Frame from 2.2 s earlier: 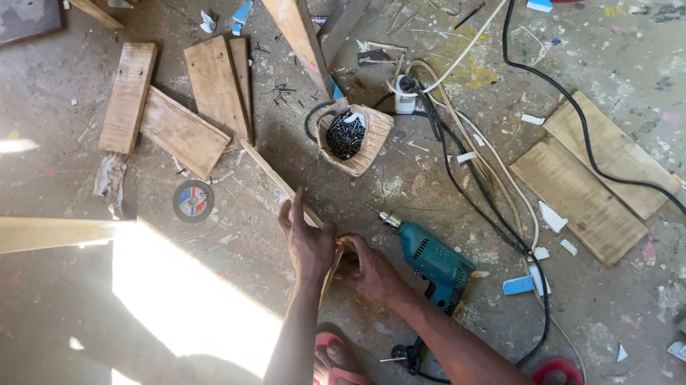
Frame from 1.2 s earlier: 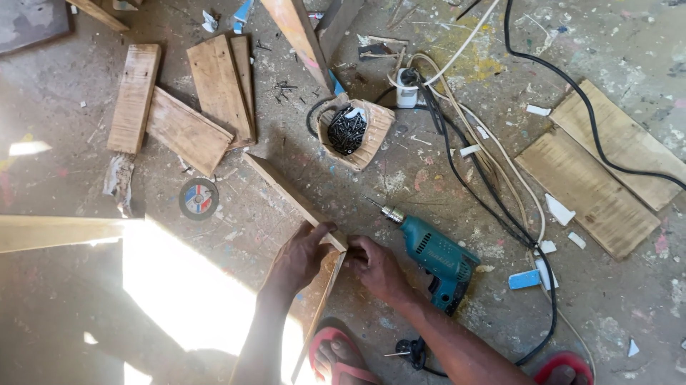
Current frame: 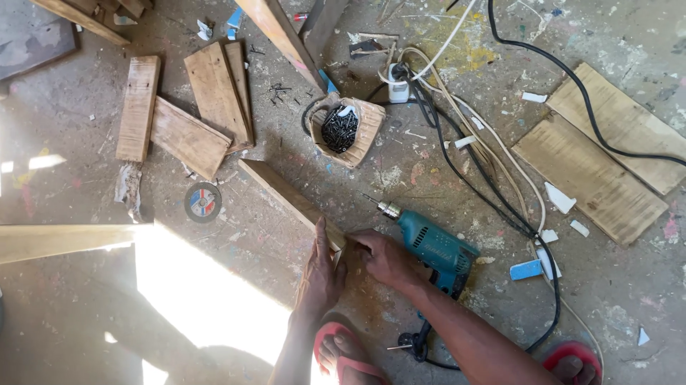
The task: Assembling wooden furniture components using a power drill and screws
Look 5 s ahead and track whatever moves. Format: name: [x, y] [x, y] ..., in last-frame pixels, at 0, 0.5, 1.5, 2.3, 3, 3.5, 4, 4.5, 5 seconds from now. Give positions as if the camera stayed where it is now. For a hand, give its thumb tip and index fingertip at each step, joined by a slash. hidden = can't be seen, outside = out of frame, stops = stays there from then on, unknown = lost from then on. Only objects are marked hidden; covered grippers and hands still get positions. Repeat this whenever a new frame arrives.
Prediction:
mitred wooden plank: [303, 291] [306, 290] hidden hidden hidden hidden [303, 280] [314, 292] [324, 304]
right hand: [357, 246]/[344, 231] [352, 241]/[343, 237] [334, 245]/[327, 241] [340, 247]/[335, 246] [340, 246]/[334, 247] [357, 243]/[343, 227] [363, 241]/[353, 226] [437, 267]/[475, 254] [434, 272]/[454, 261]

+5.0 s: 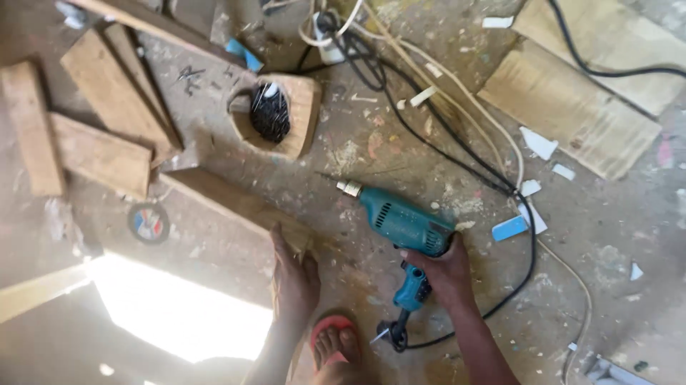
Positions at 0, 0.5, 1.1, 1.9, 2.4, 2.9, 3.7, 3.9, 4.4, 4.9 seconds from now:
teal power drill: [407, 226] [410, 238] [407, 298] [431, 272] stops
mitred wooden plank with holes: [236, 210] [243, 211] [243, 216] [257, 209] [257, 209] [250, 211] [241, 222] [240, 224] [242, 226] [247, 221]
mitred wooden plank: [295, 321] [309, 330] [310, 329] [304, 320] [308, 299] [307, 317] [310, 309] [310, 310] [309, 319] [313, 319]
left hand: [309, 259]/[274, 229] [310, 261]/[279, 231] [302, 254]/[276, 229] [311, 268]/[295, 241] [315, 293]/[297, 261] [287, 244]/[269, 202] [297, 253]/[307, 236] [296, 252]/[304, 238] [303, 251]/[306, 234] [295, 257]/[313, 250]
right hand: [406, 258]/[428, 239] [409, 275]/[416, 253] [418, 341]/[406, 314] [434, 311]/[426, 286] [422, 322]/[444, 330] [306, 279]/[315, 248] [303, 268]/[319, 234] [297, 271]/[312, 239] [294, 272]/[313, 230] [295, 260]/[310, 233]

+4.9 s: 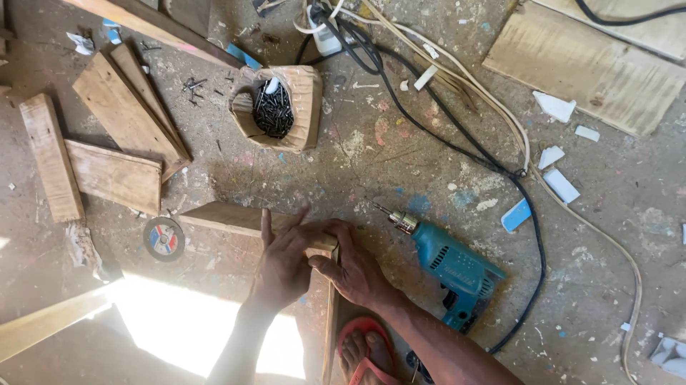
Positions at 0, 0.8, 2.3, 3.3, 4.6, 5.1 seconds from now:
left hand: [309, 256]/[327, 246] [323, 247]/[307, 228] [331, 252]/[314, 228] [329, 255]/[319, 234] [317, 255]/[306, 237] [319, 255]/[308, 238]
right hand: [309, 259]/[322, 231] [322, 262]/[323, 229] [314, 324]/[329, 288] [321, 328]/[325, 286] [321, 331]/[329, 271] [456, 300]/[473, 294]

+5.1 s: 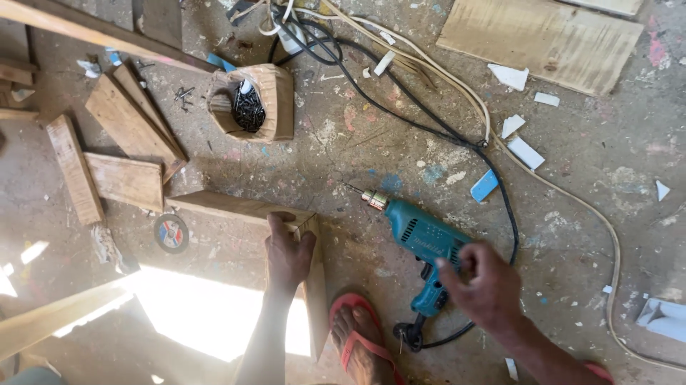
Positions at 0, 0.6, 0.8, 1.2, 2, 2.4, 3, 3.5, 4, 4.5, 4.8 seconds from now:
teal power drill: [429, 235] [428, 231] [428, 230] [414, 262] [409, 265] [410, 266] [411, 268] [410, 268] [408, 269] stops
right hand: [436, 267]/[452, 260] [426, 275]/[439, 254] [430, 276]/[430, 253] [431, 312]/[424, 277] [423, 315]/[421, 277] [427, 319]/[417, 284] [425, 320]/[418, 292] [424, 321]/[416, 289] [422, 320]/[412, 288] [421, 316]/[415, 288] [421, 314]/[412, 284]

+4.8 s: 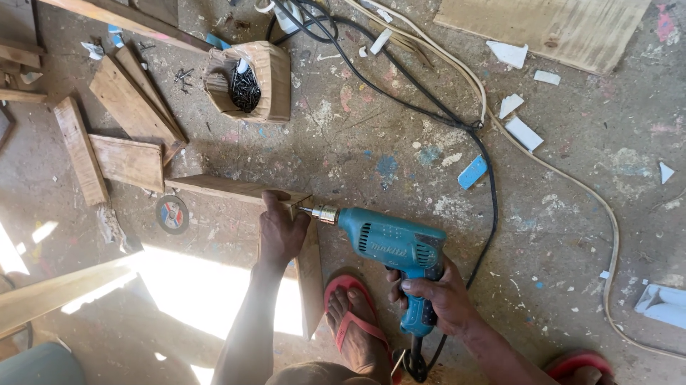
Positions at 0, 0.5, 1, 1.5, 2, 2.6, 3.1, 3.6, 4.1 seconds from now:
teal power drill: [393, 242] [395, 237] [443, 217] [439, 225] [429, 225] stops
mitred wooden plank with holes: [237, 191] [232, 193] [232, 192] [226, 195] [213, 201] [223, 195] [231, 202] [231, 198] [242, 197]
mitred wooden plank: [310, 271] [308, 271] [307, 274] [298, 284] [289, 274] [275, 266] [279, 274] [303, 261] [317, 260]
left hand: [298, 213]/[285, 199] [299, 210]/[284, 198] [299, 217]/[295, 200] [300, 214]/[296, 206] [265, 226]/[253, 193] [280, 211]/[276, 206] [279, 214]/[275, 209] [289, 234]/[291, 205] [299, 223]/[300, 201]
right hand: [408, 290]/[401, 262] [414, 283]/[402, 256] [461, 259]/[444, 239] [459, 255]/[463, 267] [323, 264]/[332, 229] [278, 227]/[282, 199] [282, 231]/[290, 206] [285, 259]/[289, 238] [304, 253]/[311, 214]

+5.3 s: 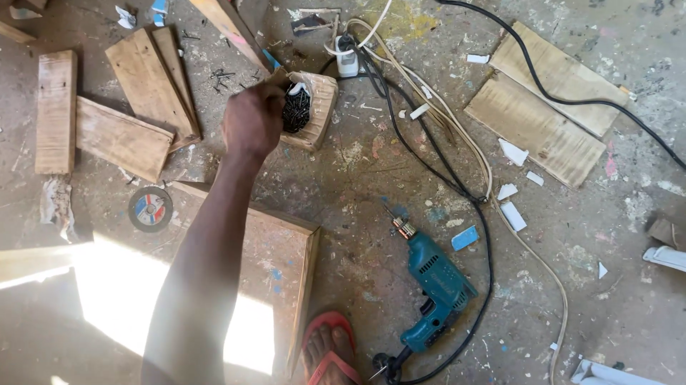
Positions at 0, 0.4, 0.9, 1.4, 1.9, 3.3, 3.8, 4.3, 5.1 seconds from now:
teal power drill: [438, 274] [438, 274] [447, 267] [455, 266] [462, 289] [458, 296] [421, 293] [415, 287] [413, 291]
mitred wooden plank with holes: [255, 213] [255, 213] [255, 213] [255, 213] [255, 213] [255, 213] [240, 206] stops
small dark screw: hidden hidden hidden [294, 139] [378, 225] [383, 232] [330, 241] [334, 247] [329, 242]
left hand: [279, 102]/[287, 101] [291, 107]/[294, 111] [295, 90]/[294, 104] [315, 149]/[329, 155] [364, 213]/[369, 207] [370, 234]/[369, 222] [300, 243]/[308, 206] [300, 227]/[303, 220] [305, 228]/[305, 224]

